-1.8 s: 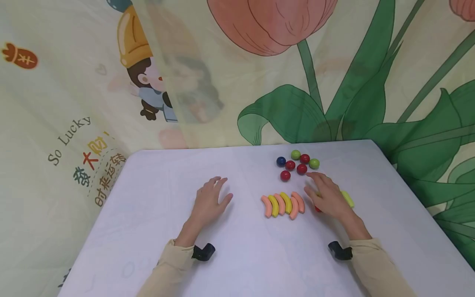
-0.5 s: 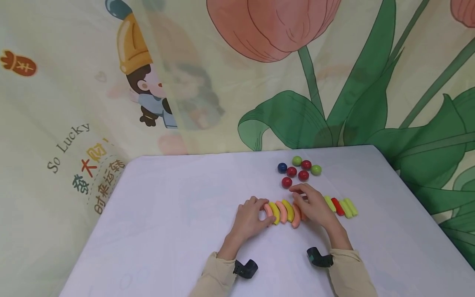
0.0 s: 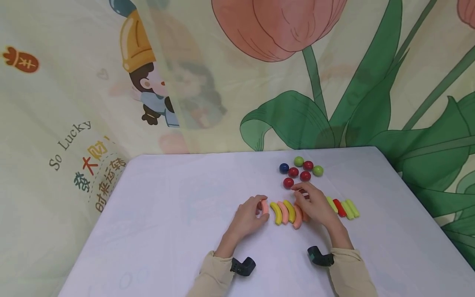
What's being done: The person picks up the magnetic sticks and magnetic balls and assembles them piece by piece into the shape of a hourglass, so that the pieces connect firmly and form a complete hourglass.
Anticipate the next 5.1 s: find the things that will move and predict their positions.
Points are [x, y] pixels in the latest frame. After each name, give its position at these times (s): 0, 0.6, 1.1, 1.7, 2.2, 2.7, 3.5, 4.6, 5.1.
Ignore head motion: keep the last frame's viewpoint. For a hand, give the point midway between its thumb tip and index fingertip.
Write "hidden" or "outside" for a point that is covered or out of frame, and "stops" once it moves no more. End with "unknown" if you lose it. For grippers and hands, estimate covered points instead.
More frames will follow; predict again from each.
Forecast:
pink curved magnetic stick: [265, 207] [250, 200] [235, 197] [231, 193] [230, 192] [232, 193] [234, 194] [240, 204] [242, 207]
red magnetic ball: [289, 183] [289, 183] [289, 183] [288, 183] [288, 185] [286, 187] [272, 187] [256, 196] [253, 198]
left hand: [266, 207] [251, 198] [238, 191] [231, 189] [231, 189] [231, 189] [233, 190] [242, 198] [245, 201]
right hand: [292, 192] [291, 185] [292, 179] [288, 181] [285, 187] [283, 187] [270, 188] [255, 197] [252, 199]

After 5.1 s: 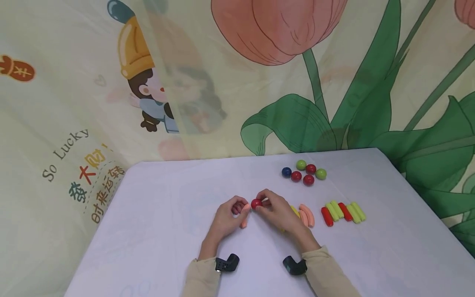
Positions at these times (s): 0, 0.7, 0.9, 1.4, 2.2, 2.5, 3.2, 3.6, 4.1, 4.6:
pink curved magnetic stick: [245, 213] [239, 208] [239, 208] [236, 206] [235, 211] [235, 211] [236, 213] [236, 213] [236, 215] [237, 219]
red magnetic ball: [256, 204] [253, 207] [252, 203] [244, 198] [241, 198] stops
yellow curved magnetic stick: [283, 220] [283, 220] [283, 220] [280, 219] [282, 219] [282, 218] [269, 205] [261, 198] [253, 196] [246, 196]
left hand: [248, 207] [245, 207] [244, 207] [237, 204] [240, 199] stops
right hand: [255, 205] [267, 202] [275, 206] [272, 213] [276, 214] [276, 213] [263, 206] [258, 200] [251, 198] [245, 198]

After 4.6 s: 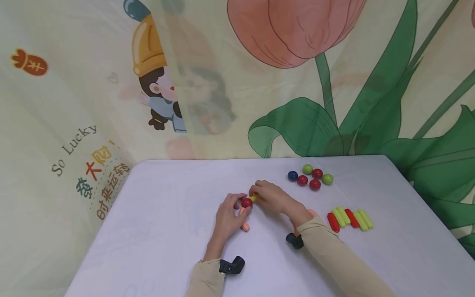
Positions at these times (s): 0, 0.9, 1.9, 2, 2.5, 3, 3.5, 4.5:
red magnetic ball: [315, 185] [315, 185] [316, 184] [315, 184] [316, 189] [318, 191] [310, 192] [288, 195]
right hand: [251, 200] [275, 189] [308, 185] [309, 185] [313, 186] [315, 189] [308, 190] [286, 195]

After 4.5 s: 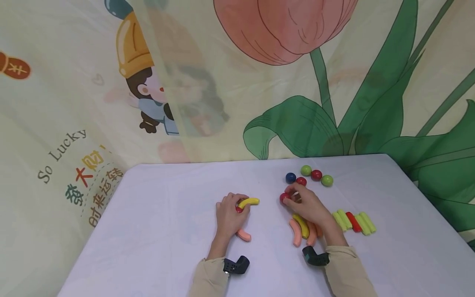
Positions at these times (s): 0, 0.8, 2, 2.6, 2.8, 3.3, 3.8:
red magnetic ball: [285, 198] [272, 202] [265, 205] [264, 204] [263, 203] [261, 201] [260, 200]
right hand: [284, 198] [271, 203] [263, 206] [283, 208] [286, 213] [289, 222] [289, 225]

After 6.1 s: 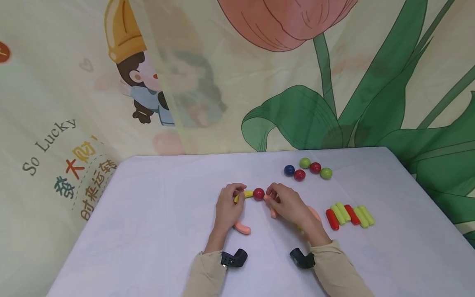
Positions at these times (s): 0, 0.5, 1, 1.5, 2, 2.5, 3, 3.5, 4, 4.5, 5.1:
pink curved magnetic stick: [240, 228] [240, 228] [239, 227] [240, 226] [246, 220] [246, 220] [248, 220] [249, 221] [250, 221] [250, 221] [249, 217]
red magnetic ball: [299, 175] [299, 175] [299, 175] [299, 175] [299, 175] [299, 175] [300, 176] [300, 177] [300, 180] [299, 182] [295, 186]
left hand: [243, 191] [243, 191] [240, 203] [241, 226] [247, 225] [253, 216] [257, 218] [259, 218] [255, 223] stops
right hand: [264, 198] [271, 208] [271, 210] [271, 210] [268, 209] [268, 200] [288, 179] [297, 180] [301, 185] [297, 182] [292, 187]

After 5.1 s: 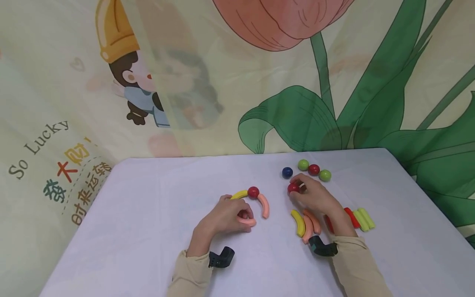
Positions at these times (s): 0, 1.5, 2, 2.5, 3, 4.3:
red magnetic ball: [293, 189] [264, 203] [256, 210] [256, 211] [256, 216] [260, 218]
right hand: [290, 190] [261, 205] [253, 212] [259, 216] stops

